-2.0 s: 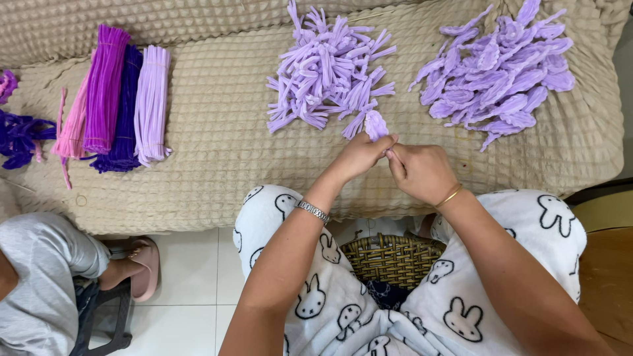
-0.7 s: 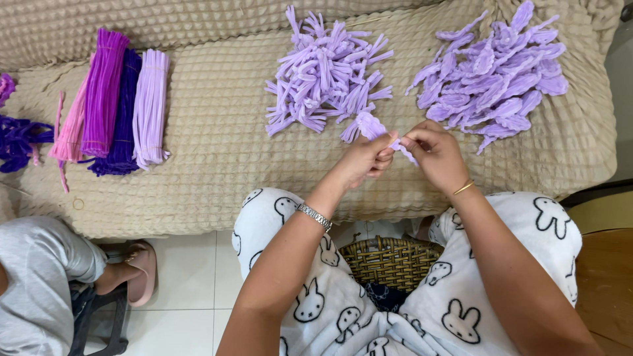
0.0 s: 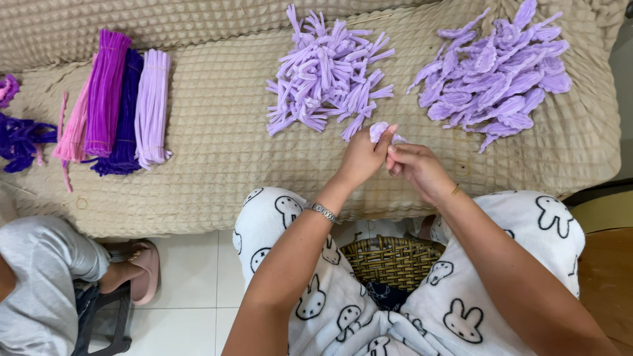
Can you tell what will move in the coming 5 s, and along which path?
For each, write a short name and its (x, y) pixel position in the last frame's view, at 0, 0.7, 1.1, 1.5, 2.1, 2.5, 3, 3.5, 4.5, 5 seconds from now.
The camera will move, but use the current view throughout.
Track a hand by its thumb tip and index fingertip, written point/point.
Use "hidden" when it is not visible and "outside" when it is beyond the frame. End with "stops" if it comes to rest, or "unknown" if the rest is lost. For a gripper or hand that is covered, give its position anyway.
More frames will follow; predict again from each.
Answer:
lavender pipe-cleaner petal: (384, 133) (382, 131) (395, 137) (374, 125) (383, 138) (378, 129) (390, 136) (384, 131) (383, 131) (375, 126)
left hand: (395, 130)/(387, 150) (397, 132)/(393, 152) (408, 139)/(401, 144) (384, 123)/(386, 141) (394, 147)/(377, 162) (391, 136)/(383, 154) (410, 132)/(397, 159) (394, 142)/(383, 159) (395, 135)/(386, 154) (388, 135)/(377, 156)
right hand: (389, 146)/(386, 162) (400, 148)/(401, 145) (405, 142)/(405, 149) (390, 148)/(401, 130) (391, 158)/(391, 163) (391, 154)/(394, 154) (407, 145)/(406, 158) (393, 149)/(393, 151) (399, 150)/(396, 159) (389, 147)/(388, 147)

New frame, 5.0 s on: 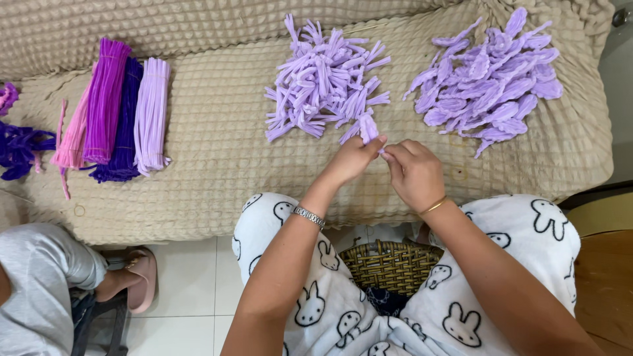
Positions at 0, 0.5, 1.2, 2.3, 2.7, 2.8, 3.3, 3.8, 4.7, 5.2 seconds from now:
lavender pipe-cleaner petal: (371, 133) (383, 134) (403, 151) hidden hidden hidden hidden hidden hidden hidden
lavender pipe-cleaner bundle with twisted stems: (351, 132) (351, 132) (351, 132) (356, 129) (397, 146) (399, 149) (381, 166) (385, 171) (398, 183) (400, 182)
left hand: (383, 141)/(373, 162) (384, 144)/(373, 155) (402, 169)/(399, 179) (362, 162)/(353, 148) (398, 198)/(395, 170) (404, 194)/(406, 183) (386, 154)/(386, 154) (388, 164)/(389, 169) (407, 179)/(405, 184) (407, 180)/(403, 176)
right hand: (385, 153)/(384, 152) (390, 143)/(386, 145) (398, 143)/(402, 149) (417, 139)/(418, 132) (399, 136)/(400, 132) (398, 137)/(400, 133) (399, 145)/(394, 136) (413, 136)/(413, 133) (408, 136)/(408, 137) (436, 113)/(447, 91)

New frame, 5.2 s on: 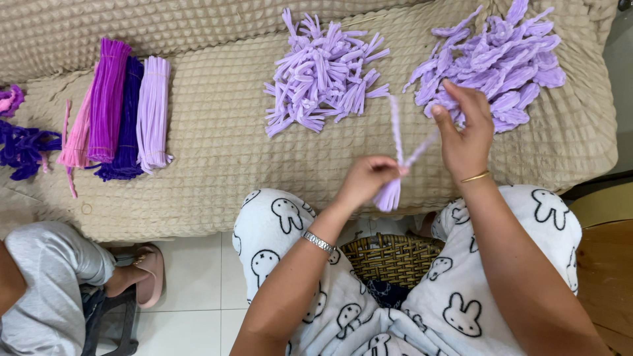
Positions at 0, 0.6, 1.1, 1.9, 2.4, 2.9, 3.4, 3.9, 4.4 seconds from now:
lavender pipe-cleaner bundle with twisted stems: (398, 175) (376, 147) (361, 135) (370, 138) (368, 140) (373, 137) (372, 136) (363, 132) (363, 133)
left hand: (407, 173)/(402, 169) (378, 140)/(374, 133) (358, 129)/(351, 126) (375, 141)/(370, 119) (369, 133)/(373, 130) (372, 129)/(375, 131) (373, 126)/(370, 126) (360, 124)/(358, 125) (359, 125)/(357, 128)
right hand: (434, 105)/(445, 82) (387, 148)/(388, 138) (394, 152)/(374, 148) (387, 156)/(385, 141) (395, 142)/(393, 135) (401, 139)/(407, 122) (399, 135)/(412, 112) (377, 157)/(379, 152) (386, 144)/(383, 139)

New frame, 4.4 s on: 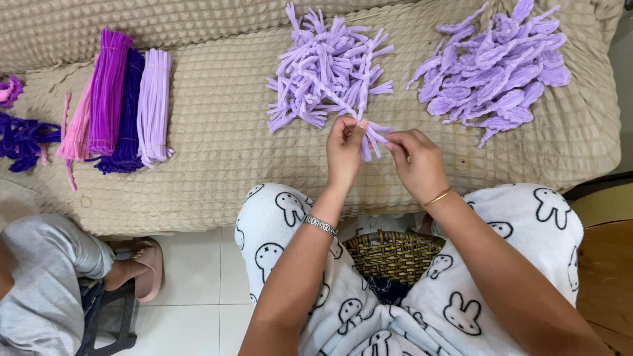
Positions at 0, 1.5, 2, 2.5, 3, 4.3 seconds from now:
lavender pipe-cleaner bundle with twisted stems: (366, 130) (372, 129) (384, 146) (381, 130) (370, 127) (383, 144)
left hand: (362, 122)/(360, 125) (368, 119)/(365, 119) (386, 144)/(383, 139) (380, 121)/(379, 117) (368, 117)/(363, 114) (384, 136)/(382, 134)
right hand: (389, 142)/(386, 136) (386, 145)/(384, 148) (414, 123)/(410, 125) (405, 125)/(401, 127) (369, 159)/(367, 159) (383, 151)/(385, 142)

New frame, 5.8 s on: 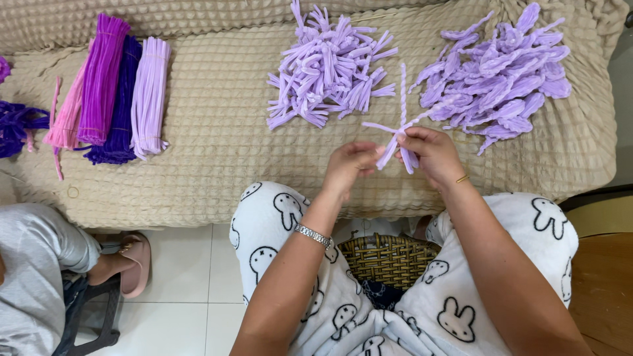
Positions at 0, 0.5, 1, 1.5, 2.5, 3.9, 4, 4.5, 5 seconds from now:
lavender pipe-cleaner bundle with twisted stems: (401, 136) (400, 137) (395, 138) (387, 147) (375, 138) (378, 152) (377, 152) (379, 150) (384, 150)
left hand: (384, 149)/(374, 145) (382, 153)/(383, 151) (378, 159)/(379, 156) (371, 138)/(364, 126) (379, 135)/(369, 143) (387, 137)/(377, 143) (387, 138)/(379, 143) (383, 134)/(380, 140) (389, 134)/(387, 137)
right hand: (398, 138)/(398, 136) (401, 141)/(405, 128) (398, 144)/(401, 129) (389, 155)/(391, 140) (389, 157)/(385, 165) (378, 157)/(372, 159) (375, 155)/(367, 155) (372, 163)/(366, 160) (376, 154)/(369, 155)

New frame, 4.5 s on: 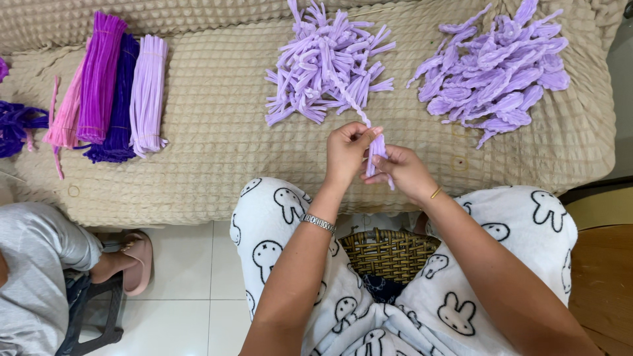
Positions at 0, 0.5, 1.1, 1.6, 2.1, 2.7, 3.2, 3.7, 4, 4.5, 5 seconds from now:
lavender pipe-cleaner bundle with twisted stems: (377, 145) (382, 145) (388, 142) (384, 152) (390, 145) (379, 147) (378, 141) (375, 145) (380, 142) (373, 136) (374, 142)
left hand: (380, 129)/(378, 135) (386, 129)/(385, 132) (382, 138)/(379, 132) (383, 133)/(382, 132) (393, 140)/(381, 146) (391, 128)/(379, 155) (372, 112)/(373, 142) (380, 127)/(367, 148) (391, 135)/(379, 151) (392, 132)/(386, 146) (377, 118)/(366, 142)
right hand: (370, 158)/(363, 155) (374, 149)/(367, 151) (390, 147)/(392, 155) (375, 158)/(376, 163) (387, 152)/(387, 163) (381, 151)/(383, 167) (384, 150)/(384, 168) (385, 155)/(383, 175) stops

